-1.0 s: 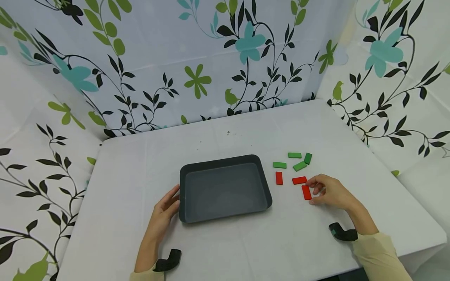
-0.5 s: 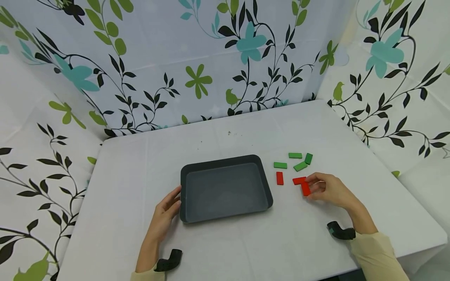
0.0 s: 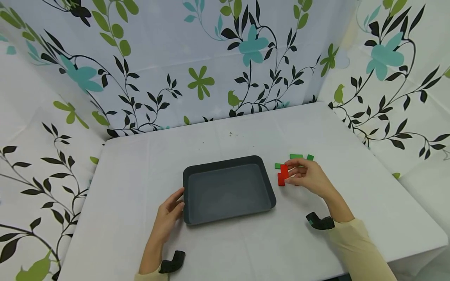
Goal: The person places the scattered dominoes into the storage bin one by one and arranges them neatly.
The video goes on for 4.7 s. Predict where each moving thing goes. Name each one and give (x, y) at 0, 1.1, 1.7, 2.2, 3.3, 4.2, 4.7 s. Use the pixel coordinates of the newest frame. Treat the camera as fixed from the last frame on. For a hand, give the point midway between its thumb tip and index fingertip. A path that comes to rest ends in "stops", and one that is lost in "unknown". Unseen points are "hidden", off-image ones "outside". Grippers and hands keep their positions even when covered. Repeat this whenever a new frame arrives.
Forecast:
red domino: (285, 172) (210, 182) (194, 189) (191, 193) stops
right hand: (281, 173) (207, 182) (191, 190) (188, 193) (228, 175) (299, 183) (298, 184)

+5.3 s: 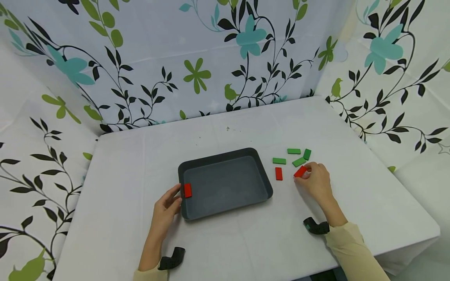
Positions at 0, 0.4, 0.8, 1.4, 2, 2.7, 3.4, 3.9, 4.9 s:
red domino: (300, 172) (297, 167) (285, 162) (256, 160) (221, 167) (196, 183) (194, 188) stops
right hand: (297, 173) (294, 167) (282, 162) (253, 160) (218, 168) (193, 184) (190, 188) (190, 189) (300, 146)

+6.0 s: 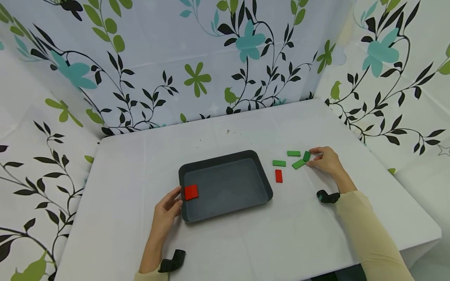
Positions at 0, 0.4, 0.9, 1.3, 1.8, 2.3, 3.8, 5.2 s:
dark green domino: (307, 156) (310, 155) (300, 148) (276, 150) (237, 161) (208, 175) (199, 188) (200, 189)
right hand: (304, 157) (307, 155) (297, 149) (274, 151) (235, 162) (206, 176) (197, 189) (295, 163)

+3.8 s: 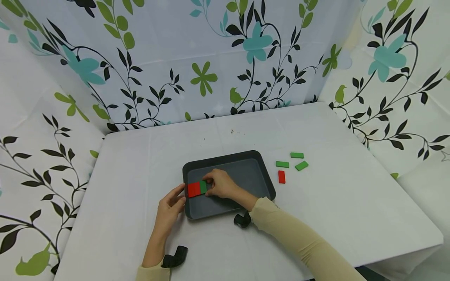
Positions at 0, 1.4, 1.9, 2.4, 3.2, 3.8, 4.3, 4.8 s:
light green domino: (302, 165) (302, 165) (303, 165) (305, 164) (291, 153) (254, 158) (230, 166) (215, 176)
right hand: (201, 188) (299, 164) (300, 167) (302, 165) (288, 153) (251, 159) (227, 166) (212, 176)

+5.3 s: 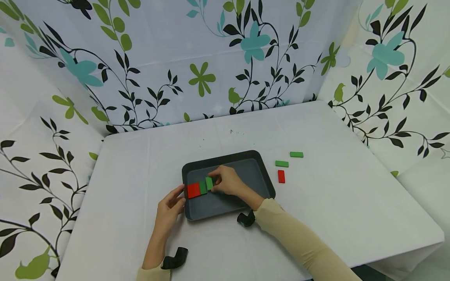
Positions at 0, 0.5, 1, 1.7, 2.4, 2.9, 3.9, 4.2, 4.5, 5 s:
light green domino: (297, 155) (297, 155) (297, 155) (297, 154) (297, 154) (297, 154) (293, 147) (282, 149) (261, 155) (228, 170)
right hand: (206, 183) (206, 186) (208, 182) (285, 148) (294, 155) (294, 156) (289, 148) (278, 149) (257, 156) (225, 171)

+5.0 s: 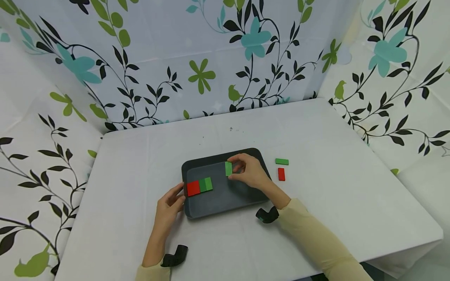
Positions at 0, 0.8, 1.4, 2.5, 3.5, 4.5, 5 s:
light green domino: (229, 169) (214, 179) stops
red domino: (281, 174) (281, 174) (281, 174) (281, 174) (282, 174) (282, 159) (262, 156)
right hand: (225, 169) (212, 180) (211, 182) (265, 162) (279, 174) (278, 159) (259, 157)

